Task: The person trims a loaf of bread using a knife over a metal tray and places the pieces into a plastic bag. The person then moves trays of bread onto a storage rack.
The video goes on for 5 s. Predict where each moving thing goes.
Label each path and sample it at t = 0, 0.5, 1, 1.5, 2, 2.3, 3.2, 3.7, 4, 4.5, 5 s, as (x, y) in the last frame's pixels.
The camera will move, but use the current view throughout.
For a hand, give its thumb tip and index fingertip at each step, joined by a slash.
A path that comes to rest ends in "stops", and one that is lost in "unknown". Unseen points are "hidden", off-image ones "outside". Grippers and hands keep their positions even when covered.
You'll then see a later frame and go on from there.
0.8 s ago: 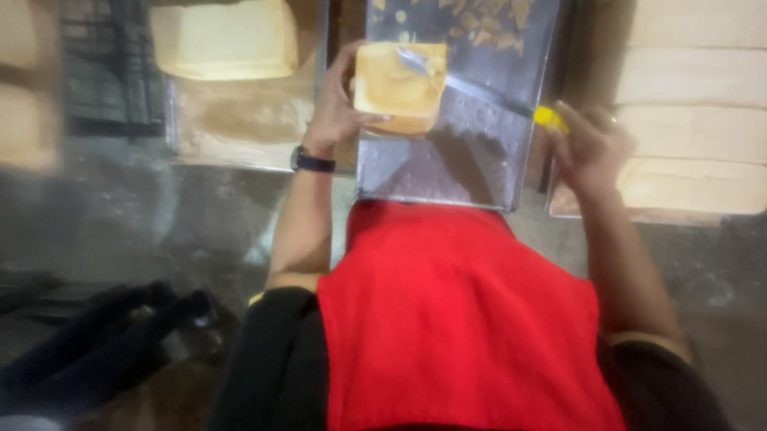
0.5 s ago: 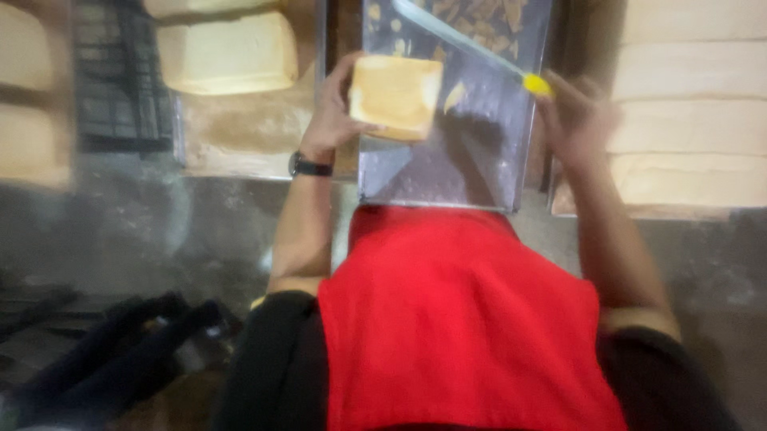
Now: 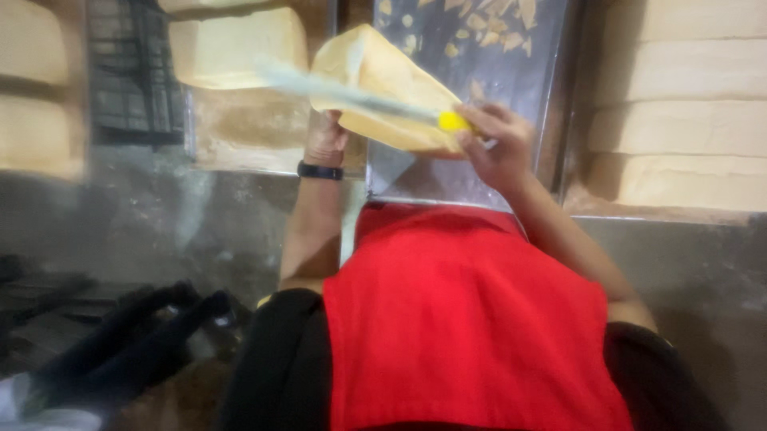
loaf of bread: (389, 91) (388, 99) (386, 108) (392, 102) (398, 102) (386, 99) (395, 94) (380, 102) (374, 92) (368, 93) (368, 92)
long knife with yellow handle: (389, 107) (374, 109) (492, 71) (437, 89) (468, 90) (558, 88) (526, 66) (507, 64) (494, 119) (503, 152) (503, 144)
left hand: (336, 102)/(341, 74) (336, 106)/(347, 97) (342, 121)/(339, 74) (388, 136)/(352, 66) (395, 137)/(364, 68) (382, 134)/(351, 69) (324, 107)/(368, 73) (305, 106)/(353, 64) (286, 93)/(333, 55) (273, 95)/(312, 55) (274, 95)/(310, 57)
right hand: (464, 129)/(462, 103) (456, 122)/(454, 97) (515, 106)/(522, 90) (505, 113)/(509, 98) (533, 117)/(539, 102) (605, 124)/(603, 123) (473, 126)/(467, 101) (499, 113)/(480, 110) (540, 143)/(535, 128) (562, 162)/(564, 142) (562, 154)/(568, 135)

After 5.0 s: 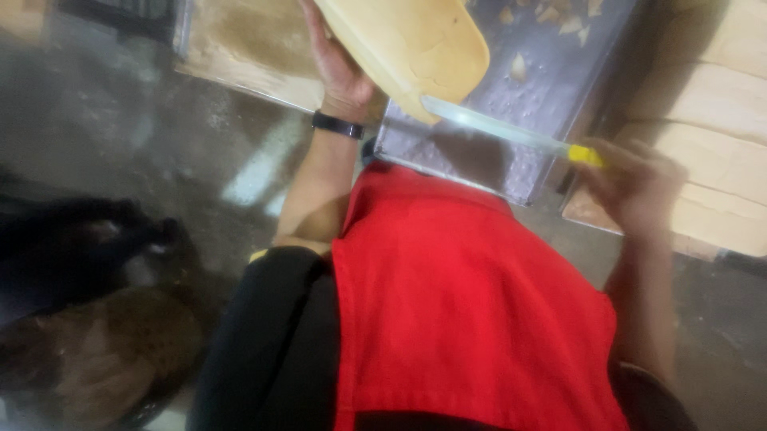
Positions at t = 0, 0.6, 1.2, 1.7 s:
loaf of bread: (405, 41) (399, 37) (391, 37) (389, 38)
long knife with yellow handle: (527, 138) (565, 151) (538, 103) (541, 118)
right hand: (583, 163)/(595, 145) (577, 154)/(575, 147) (583, 144)/(595, 133) (565, 152)/(550, 161)

